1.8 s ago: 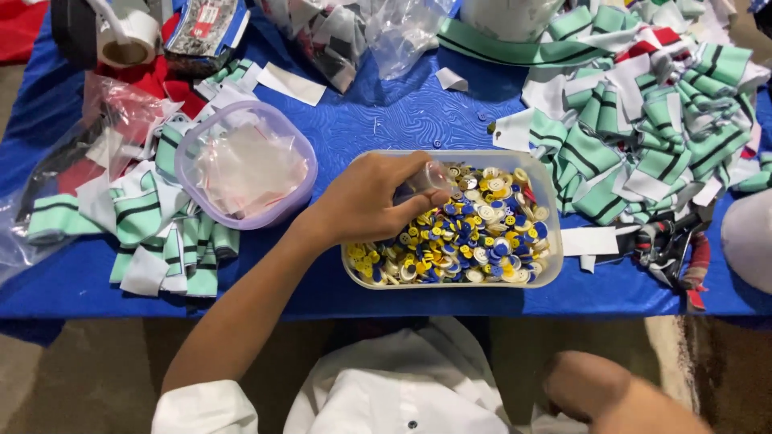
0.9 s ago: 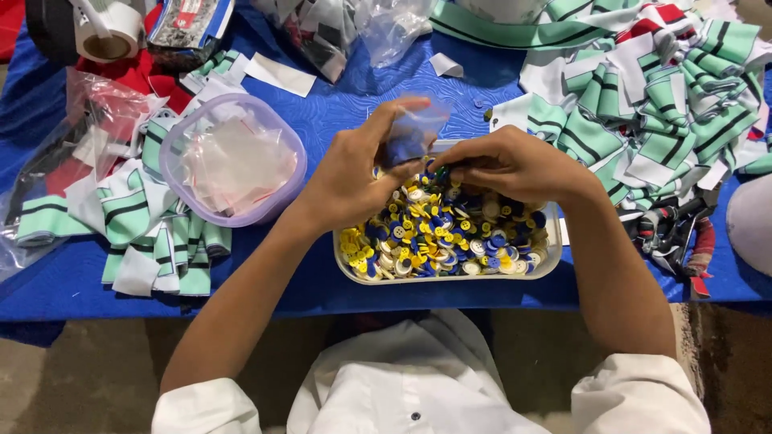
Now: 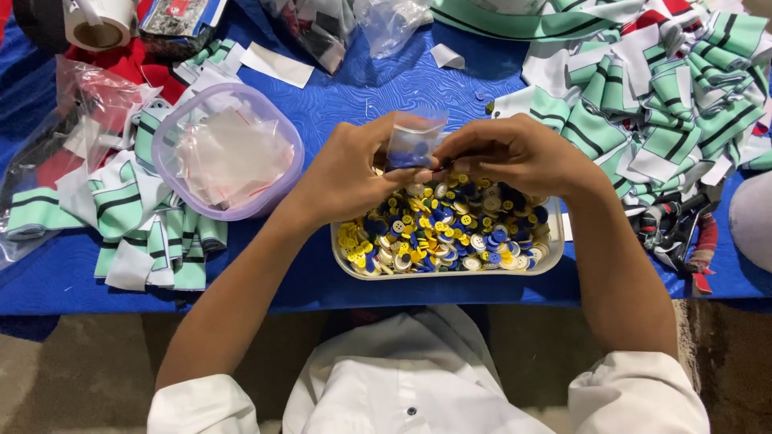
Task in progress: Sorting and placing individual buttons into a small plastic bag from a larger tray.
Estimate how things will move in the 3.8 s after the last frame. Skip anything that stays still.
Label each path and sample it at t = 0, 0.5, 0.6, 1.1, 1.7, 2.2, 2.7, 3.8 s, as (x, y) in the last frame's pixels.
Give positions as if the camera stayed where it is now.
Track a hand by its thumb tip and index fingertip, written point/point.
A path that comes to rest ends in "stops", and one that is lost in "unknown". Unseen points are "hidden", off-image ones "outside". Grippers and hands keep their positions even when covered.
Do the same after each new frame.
small clear zip bag: (414, 141) (416, 147) (416, 148) (420, 162) (417, 137) (413, 135) (408, 134) (420, 149)
left hand: (431, 183)/(435, 124) (436, 167)/(423, 141) (435, 167)/(423, 147) (441, 178)/(430, 165) (429, 175)/(434, 115) (426, 171)/(429, 116) (417, 159)/(433, 115) (439, 174)/(423, 153)
right hand: (460, 170)/(434, 157) (463, 166)/(445, 155) (463, 164)/(449, 144) (458, 163)/(456, 141) (520, 137)/(524, 133) unknown

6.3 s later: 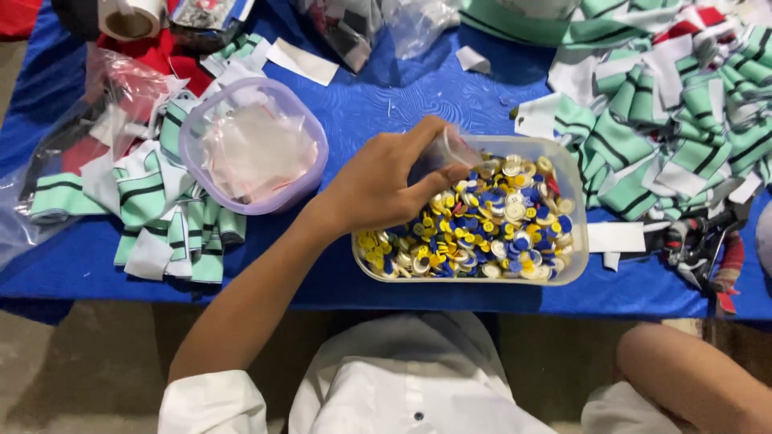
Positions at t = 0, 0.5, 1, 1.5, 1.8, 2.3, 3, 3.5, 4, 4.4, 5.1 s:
small clear zip bag: (449, 151) (445, 129) (450, 133) (453, 148) (454, 143) (445, 141) (446, 147) stops
left hand: (465, 173)/(450, 152) (452, 171)/(456, 107) (452, 164)/(458, 113) (449, 170)/(466, 130) (451, 177)/(464, 125) (451, 167)/(464, 125) (465, 166)/(461, 145) (464, 174)/(459, 141) (459, 169)/(455, 140) (462, 173)/(456, 143) (464, 174)/(458, 144)
right hand: (636, 374)/(681, 394) (457, 209)/(439, 173) (479, 167)/(458, 170) (483, 178)/(465, 168) (478, 172)/(464, 161) (492, 162)/(470, 145) (502, 151)/(478, 139) (487, 166)/(471, 148) (466, 200)/(455, 183) (496, 162)/(473, 150) (481, 175)/(449, 161)

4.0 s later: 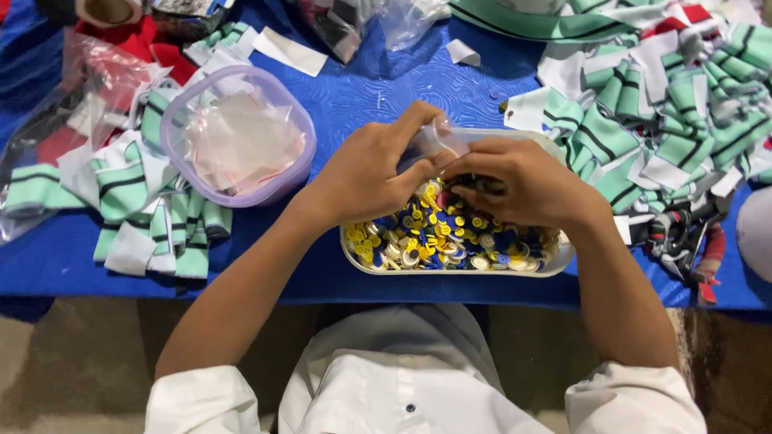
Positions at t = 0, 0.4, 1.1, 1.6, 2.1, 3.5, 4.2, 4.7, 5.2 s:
small clear zip bag: (432, 145) (438, 144) (437, 143) (438, 144) (440, 144) (434, 128) (437, 142) (445, 135) (440, 123)
left hand: (449, 162)/(444, 133) (451, 165)/(445, 136) (453, 167)/(447, 137) (454, 167)/(447, 137) (453, 168)/(449, 136) (440, 160)/(452, 108) (452, 173)/(460, 128) (448, 173)/(453, 111) (445, 156)/(455, 112)
right hand: (456, 194)/(445, 177) (485, 155)/(462, 144) (470, 168)/(438, 155) (465, 161)/(457, 160) (472, 152)/(464, 149) (459, 175)/(442, 170) (466, 155)/(455, 153) (474, 149)/(465, 141) (491, 136)/(469, 129)

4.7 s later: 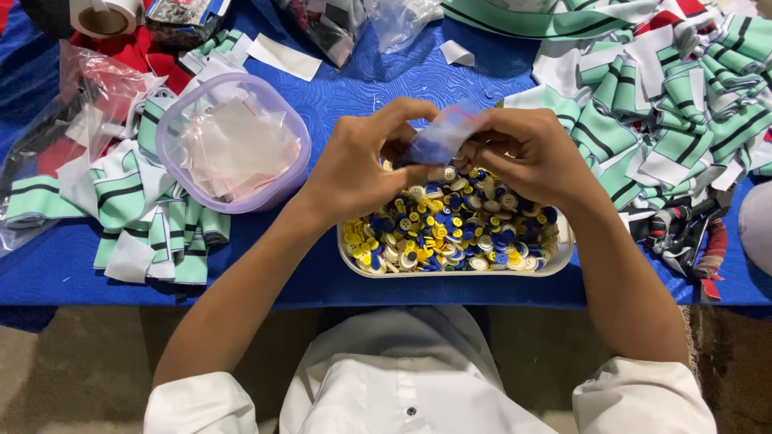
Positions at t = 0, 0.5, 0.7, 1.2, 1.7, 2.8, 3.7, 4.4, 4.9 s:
small clear zip bag: (439, 136) (433, 124) (436, 133) (424, 114) (428, 118) (426, 138) (436, 159) stops
left hand: (443, 174)/(446, 113) (439, 157)/(448, 114) (438, 166)/(444, 117) (434, 154)/(439, 108) (431, 151)/(438, 125) (445, 160)/(441, 126) (449, 179)/(445, 158) stops
right hand: (469, 150)/(460, 142) (486, 137)/(464, 130) (475, 153)/(453, 142) (488, 150)/(456, 134) (466, 148)/(451, 138) (458, 170)/(451, 161) (567, 209)/(565, 202) unknown

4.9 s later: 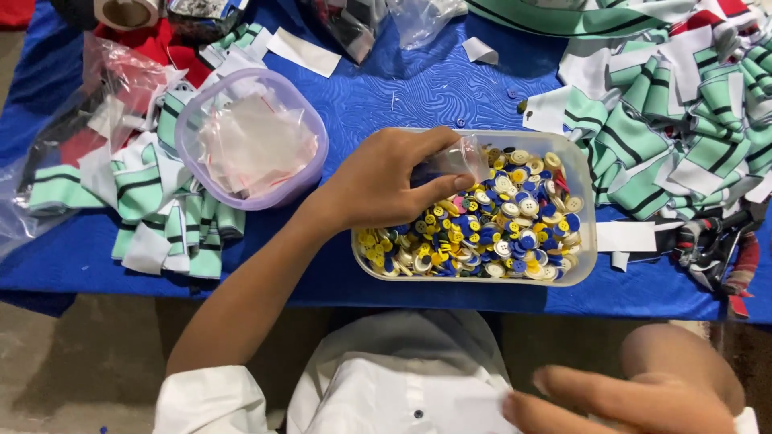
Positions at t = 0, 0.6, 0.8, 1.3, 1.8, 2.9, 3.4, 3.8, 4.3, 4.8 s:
small clear zip bag: (456, 162) (447, 124) (456, 116) (452, 121) (450, 132) (440, 132) (442, 142) stops
left hand: (469, 182)/(467, 156) (453, 166)/(461, 107) (466, 166)/(457, 107) (463, 166)/(458, 114) (465, 174)/(461, 122) (462, 155)/(466, 123) (461, 154)/(472, 134) (461, 158)/(470, 135) stops
right hand: (686, 394)/(648, 376) (512, 211)/(504, 214) (457, 203)/(449, 163) (462, 188)/(451, 171) (465, 188)/(456, 180) (487, 153)/(466, 156) (484, 170)/(465, 157) (481, 180)/(458, 170) (482, 178)/(460, 173) (473, 174)/(464, 169)

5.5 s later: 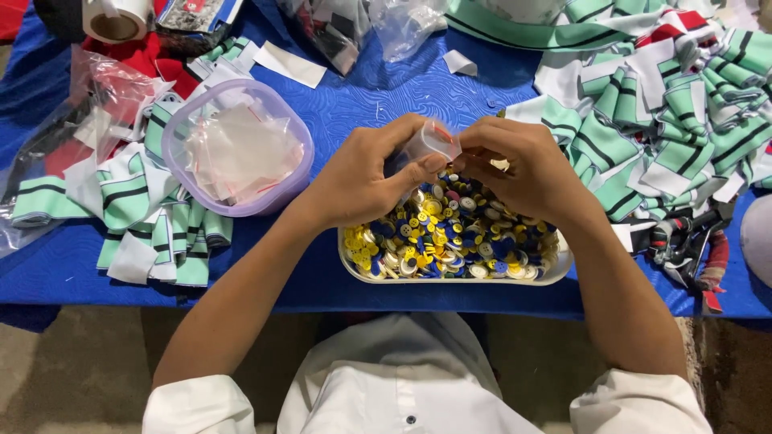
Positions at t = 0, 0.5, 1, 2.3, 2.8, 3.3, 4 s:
small clear zip bag: (427, 146) (433, 151) (436, 155) (432, 129) (435, 136) (425, 135) (441, 163)
left hand: (443, 164)/(451, 145) (449, 175)/(450, 146) (449, 179)/(451, 145) (441, 170)/(438, 113) (440, 180)/(443, 114) (433, 165)/(443, 131) (447, 186)/(451, 155)
right hand: (463, 163)/(447, 152) (474, 147)/(467, 128) (478, 145)/(468, 129) (447, 215)/(432, 205) (456, 194)/(444, 200) (462, 198)/(450, 201) (472, 164)/(479, 146)

